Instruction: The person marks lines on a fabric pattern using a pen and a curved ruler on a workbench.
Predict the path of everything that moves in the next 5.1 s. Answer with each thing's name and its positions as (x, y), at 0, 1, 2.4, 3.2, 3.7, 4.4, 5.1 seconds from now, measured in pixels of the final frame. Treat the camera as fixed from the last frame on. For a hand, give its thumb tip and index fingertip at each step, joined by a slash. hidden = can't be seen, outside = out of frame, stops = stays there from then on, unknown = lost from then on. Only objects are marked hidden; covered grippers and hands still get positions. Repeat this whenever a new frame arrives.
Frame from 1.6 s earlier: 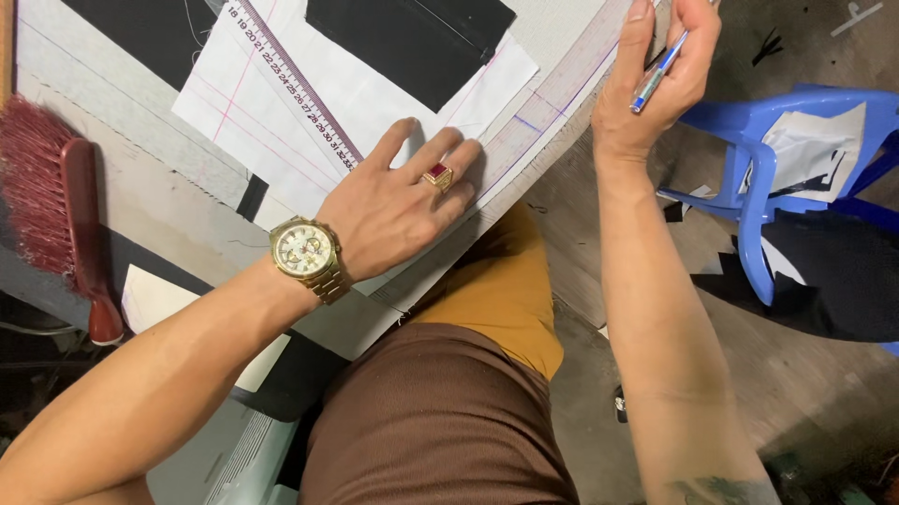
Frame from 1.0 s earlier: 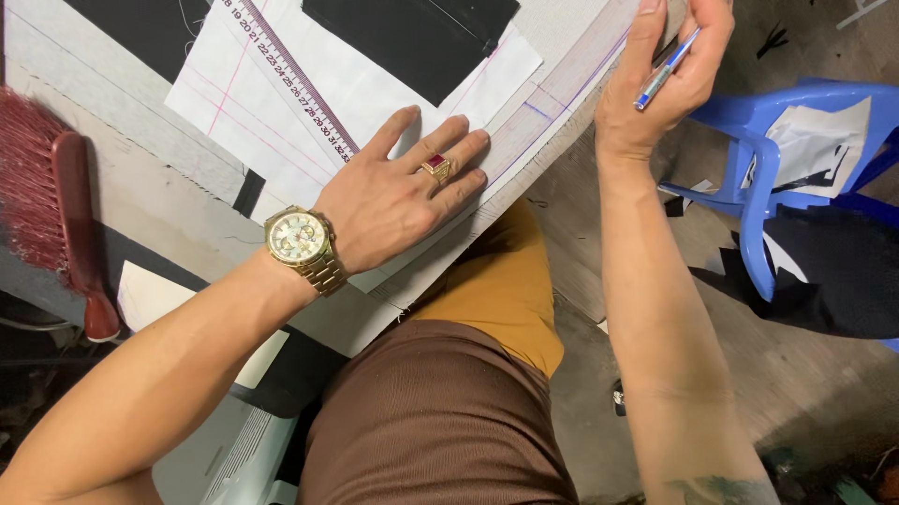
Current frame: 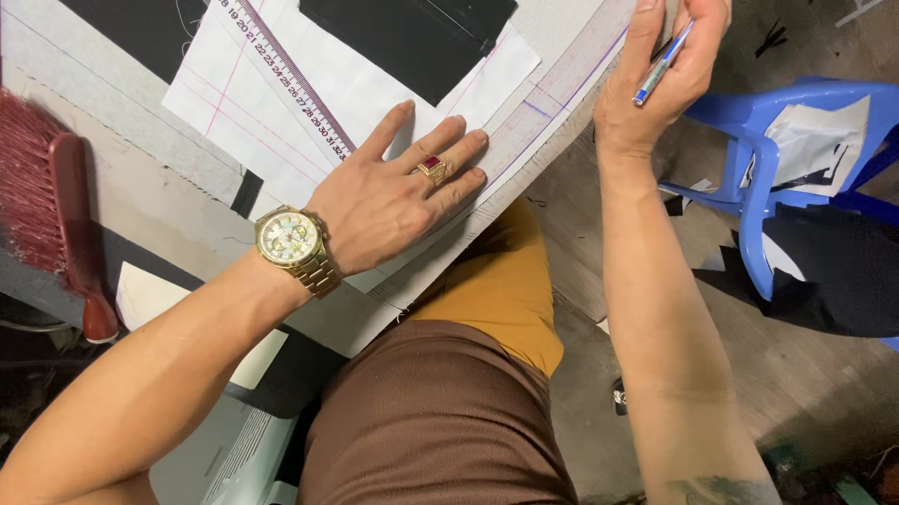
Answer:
blue and silver pen: (664, 62) (695, 19) (697, 17) (694, 16) (694, 17) (694, 23) (684, 36)
clear curved ruler: (559, 83) (629, 1) outside outside outside (622, 8) (615, 16)
left hand: (437, 197)/(478, 166) (503, 164)/(561, 98) (505, 163)/(565, 103) (509, 161)/(563, 98) (497, 162)/(563, 97) (492, 158)/(550, 116) (492, 165)/(553, 115)

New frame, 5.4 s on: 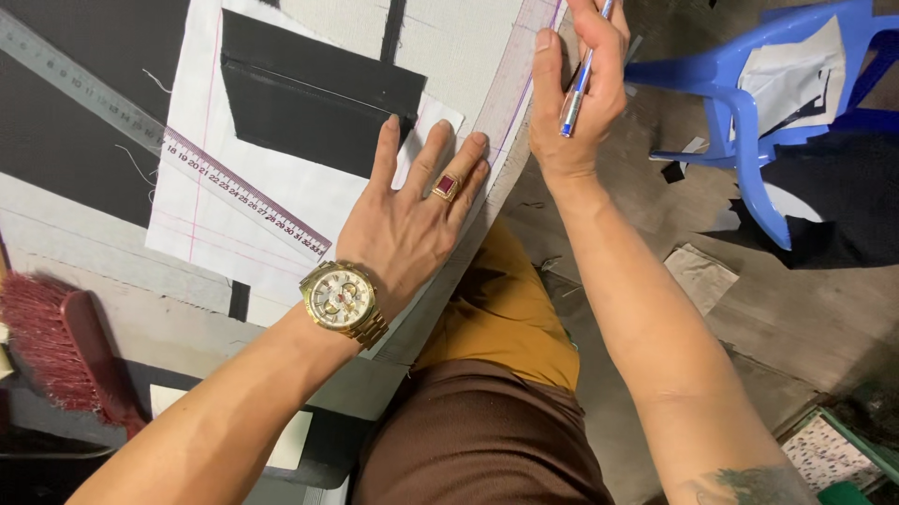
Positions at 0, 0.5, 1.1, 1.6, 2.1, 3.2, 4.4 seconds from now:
clear curved ruler: (515, 67) (507, 79) (508, 78) (507, 81) (505, 82) (500, 92) (503, 93)

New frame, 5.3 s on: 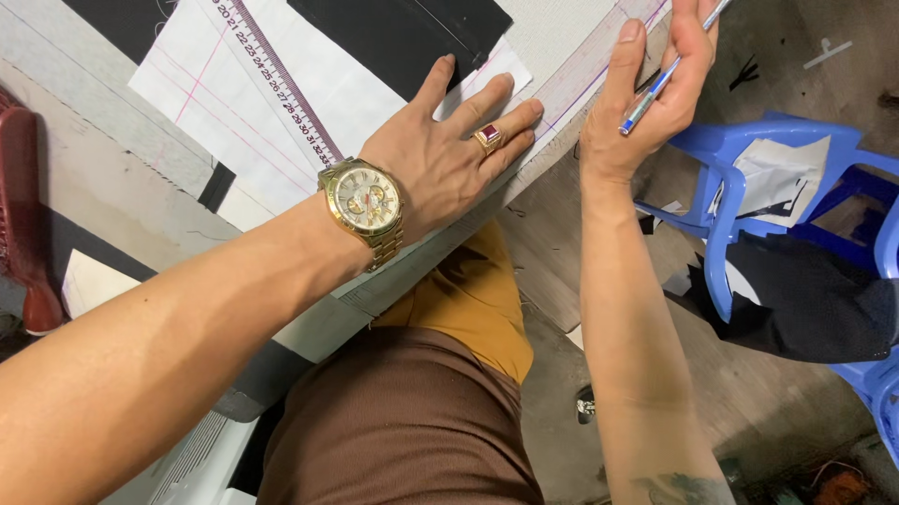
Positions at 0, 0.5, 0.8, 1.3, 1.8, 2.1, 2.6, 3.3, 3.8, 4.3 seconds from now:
blue and silver pen: (673, 66) (673, 66) (674, 66) (676, 65) (678, 61) (677, 59) (689, 74) (494, 271) (492, 264) (451, 286)
clear curved ruler: (580, 70) (580, 69) (581, 69) (584, 67) (582, 66) (582, 64) (590, 61) (584, 54) stops
left hand: (482, 173)/(533, 135) (477, 171)/(534, 133) (488, 179)/(536, 134) (485, 187)/(540, 134) (486, 188)/(538, 133) (484, 190)/(538, 132) (478, 187)/(541, 132) (478, 193)/(536, 140) (484, 195)/(538, 139) (474, 192)/(541, 134)
right hand: (639, 34)/(673, 9) (639, 33)/(676, 6) (640, 33)/(676, 6) (641, 33)/(676, 8) (639, 32)/(673, 9) (640, 29)/outside (670, 49)/(694, 2) (462, 252)/(464, 249) (468, 247)/(475, 235) (429, 281)/(445, 275)

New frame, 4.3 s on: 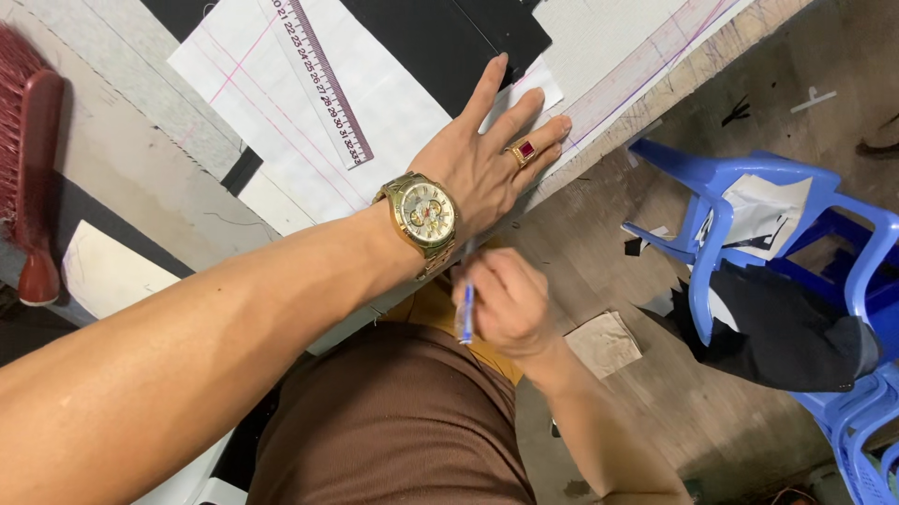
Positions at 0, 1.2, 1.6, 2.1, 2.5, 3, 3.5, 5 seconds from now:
blue and silver pen: (468, 292) (529, 258) (531, 263) (579, 228) (597, 213) (614, 194) (642, 128) (645, 180)
clear curved ruler: (617, 84) (619, 84) (618, 88) (614, 87) (621, 79) (619, 77) (616, 79) (640, 57)
left hand: (495, 203)/(564, 155) (503, 208)/(560, 161) (490, 205)/(559, 163) (501, 203)/(557, 160) (505, 198)/(559, 154) (489, 192)/(557, 153) (493, 199)/(558, 152) (556, 141)/(548, 130)
right hand: (447, 285)/(462, 280) (504, 249)/(502, 245) (505, 250)/(500, 260) (555, 215)/(539, 220) (570, 197)/(558, 199) (587, 180)/(575, 182) (630, 125)/(624, 86) (625, 163)/(626, 152)

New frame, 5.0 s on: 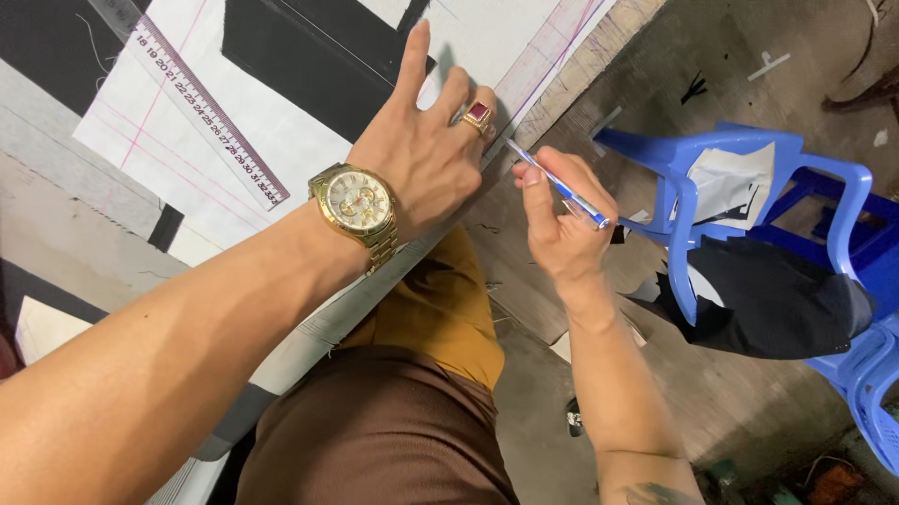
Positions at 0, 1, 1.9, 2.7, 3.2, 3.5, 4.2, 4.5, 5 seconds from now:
blue and silver pen: (558, 184) (566, 234) (616, 108) (586, 74) (585, 76) (583, 78) stops
clear curved ruler: (534, 67) (518, 85) (501, 111) (507, 109) (506, 111) (505, 112) (506, 113) (505, 112) (511, 103)
left hand: (471, 158)/(466, 147) (438, 196)/(464, 160) (410, 231)/(446, 191) (413, 230)/(445, 192) (415, 233)/(446, 192) (415, 232)/(447, 193) (413, 228)/(446, 191) (413, 226)/(447, 192) (415, 220)/(438, 189)
right hand: (535, 170)/(536, 159) (553, 220)/(558, 207) (599, 87)/(620, 51) (594, 43)/(599, 6) (594, 44)/(594, 11) (590, 44)/(592, 16) (594, 48)/(589, 20) (592, 45)/(587, 25) (584, 47)/(597, 20)

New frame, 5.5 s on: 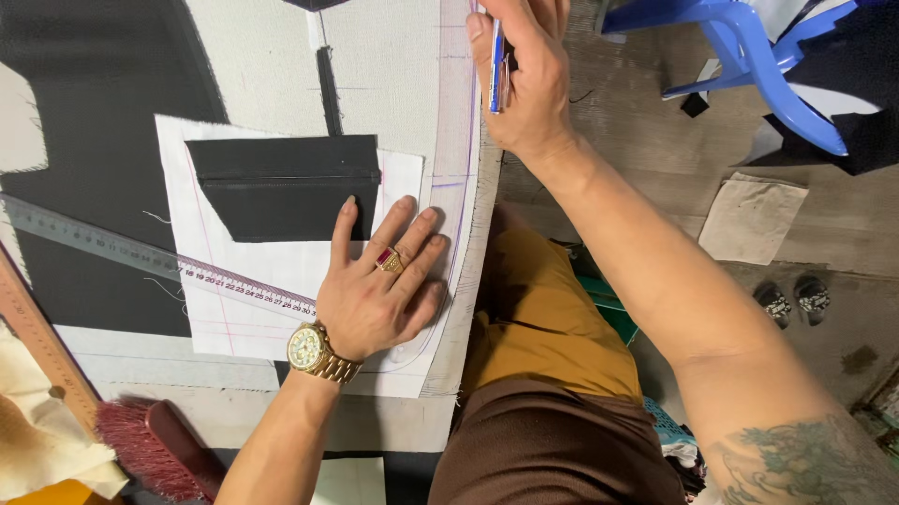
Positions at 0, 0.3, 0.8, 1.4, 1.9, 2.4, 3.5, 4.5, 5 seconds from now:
blue and silver pen: (496, 56) (497, 57) (502, 57) (499, 64) (499, 65) (498, 62) (499, 69) (499, 75) (501, 79)
right hand: (479, 25)/outside (476, 23)/outside (476, 27)/outside (471, 28)/(472, 8) (471, 29)/(475, 13) (473, 25)/(488, 50) (478, 31)/(503, 66) (479, 34)/(511, 75) (489, 40)/(521, 74)

